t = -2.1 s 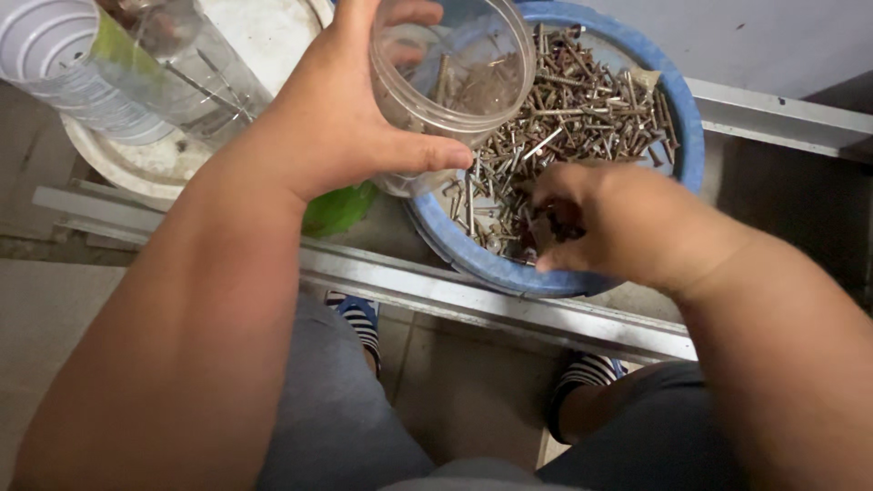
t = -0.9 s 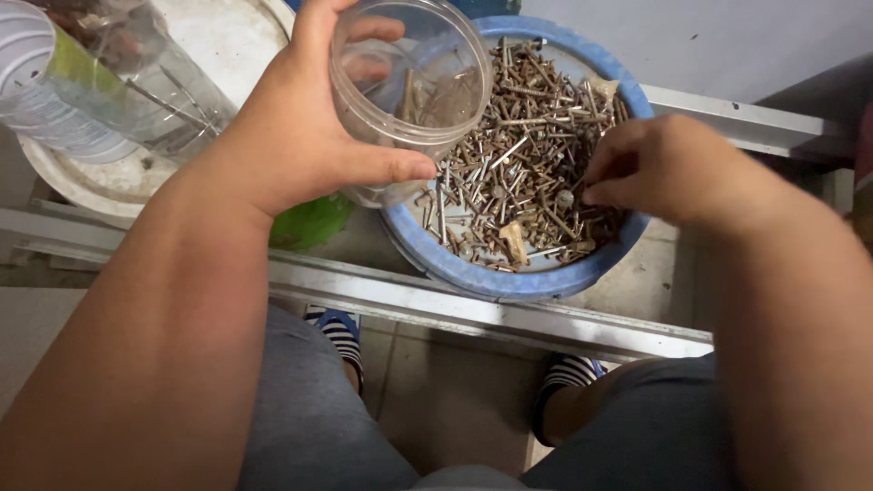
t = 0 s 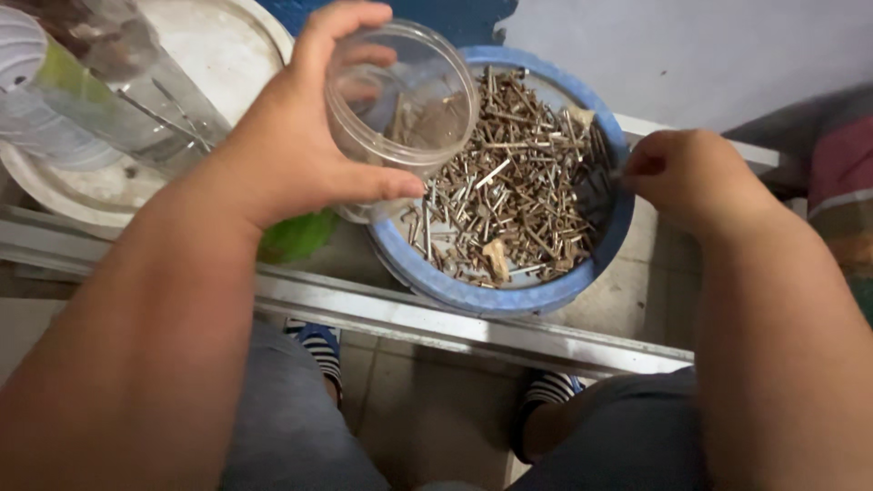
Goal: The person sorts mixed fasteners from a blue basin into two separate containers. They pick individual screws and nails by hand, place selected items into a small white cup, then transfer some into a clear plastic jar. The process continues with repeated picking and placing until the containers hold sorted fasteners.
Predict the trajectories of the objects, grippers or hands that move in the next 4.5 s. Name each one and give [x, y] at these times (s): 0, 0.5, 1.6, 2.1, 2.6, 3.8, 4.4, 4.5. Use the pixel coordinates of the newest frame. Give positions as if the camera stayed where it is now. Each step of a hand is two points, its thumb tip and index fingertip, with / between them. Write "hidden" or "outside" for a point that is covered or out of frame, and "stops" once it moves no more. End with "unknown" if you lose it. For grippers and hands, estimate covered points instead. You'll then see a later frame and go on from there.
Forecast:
left hand: [409, 202]/[376, 17] [410, 195]/[362, 7] [414, 196]/[368, 21] [412, 195]/[370, 16] [409, 201]/[358, 10] [424, 198]/[392, 11] [435, 195]/[401, 20] [436, 193]/[399, 18]
right hand: [626, 185]/[629, 169] [585, 264]/[585, 248] [651, 125]/[644, 134] [603, 241]/[603, 226] [596, 252]/[592, 238] [490, 59]/[485, 26] [524, 172]/[527, 148] [514, 208]/[516, 182]

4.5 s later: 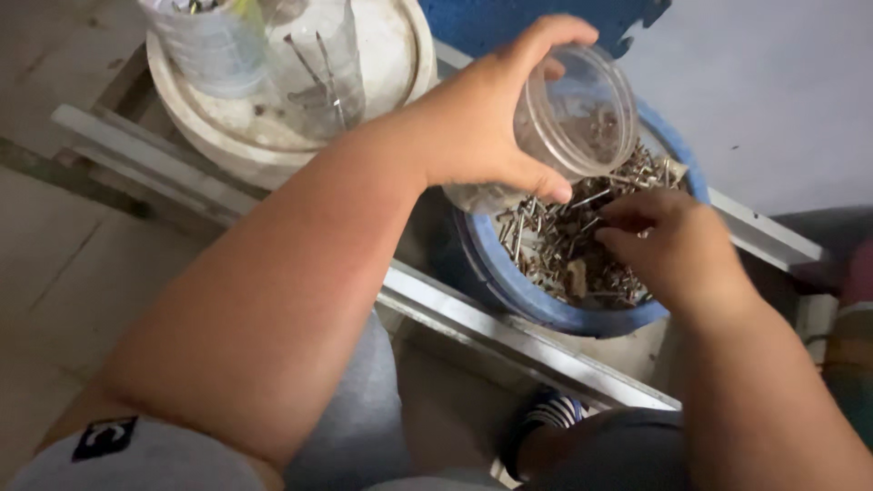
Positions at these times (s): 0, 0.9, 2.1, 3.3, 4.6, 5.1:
clear plastic jar: [559, 125] [560, 118] [513, 42] [556, 90] outside [540, 61]
left hand: [555, 202]/[589, 36] [554, 187]/[561, 42] [537, 81]/outside [566, 154]/outside [541, 46]/outside [555, 128]/outside
right hand: [604, 236]/[609, 212] [617, 218]/[620, 207] [519, 228]/[519, 207] [705, 125]/[731, 111] [567, 135]/[578, 118] [775, 95]/[753, 90]

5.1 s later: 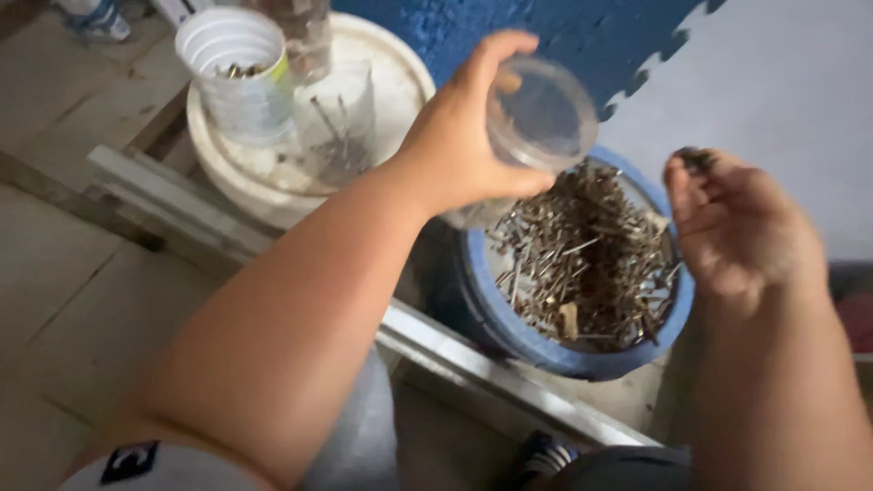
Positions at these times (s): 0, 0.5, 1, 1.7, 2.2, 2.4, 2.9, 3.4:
clear plastic jar: [529, 131] [543, 175] [516, 119] [504, 103] [509, 103] [513, 105] [512, 110] [527, 130]
short rusty screw: [696, 161] [655, 147] hidden hidden hidden hidden hidden hidden
pale-headed screw: hidden hidden hidden hidden hidden [547, 208] [546, 207] [642, 150]
left hand: [543, 184]/[526, 46] [545, 231]/[565, 96] [533, 164]/[504, 34] [526, 133]/[472, 40] [531, 138]/[476, 41] [530, 140]/[479, 44] [532, 143]/[480, 46] [539, 184]/[526, 53]
right hand: [727, 165]/[709, 160] [668, 159]/[665, 140] [656, 157]/[657, 139] [587, 225]/[554, 213] [560, 216]/[558, 200] [555, 215]/[556, 201] [553, 215]/[554, 199] [639, 160]/[647, 145]

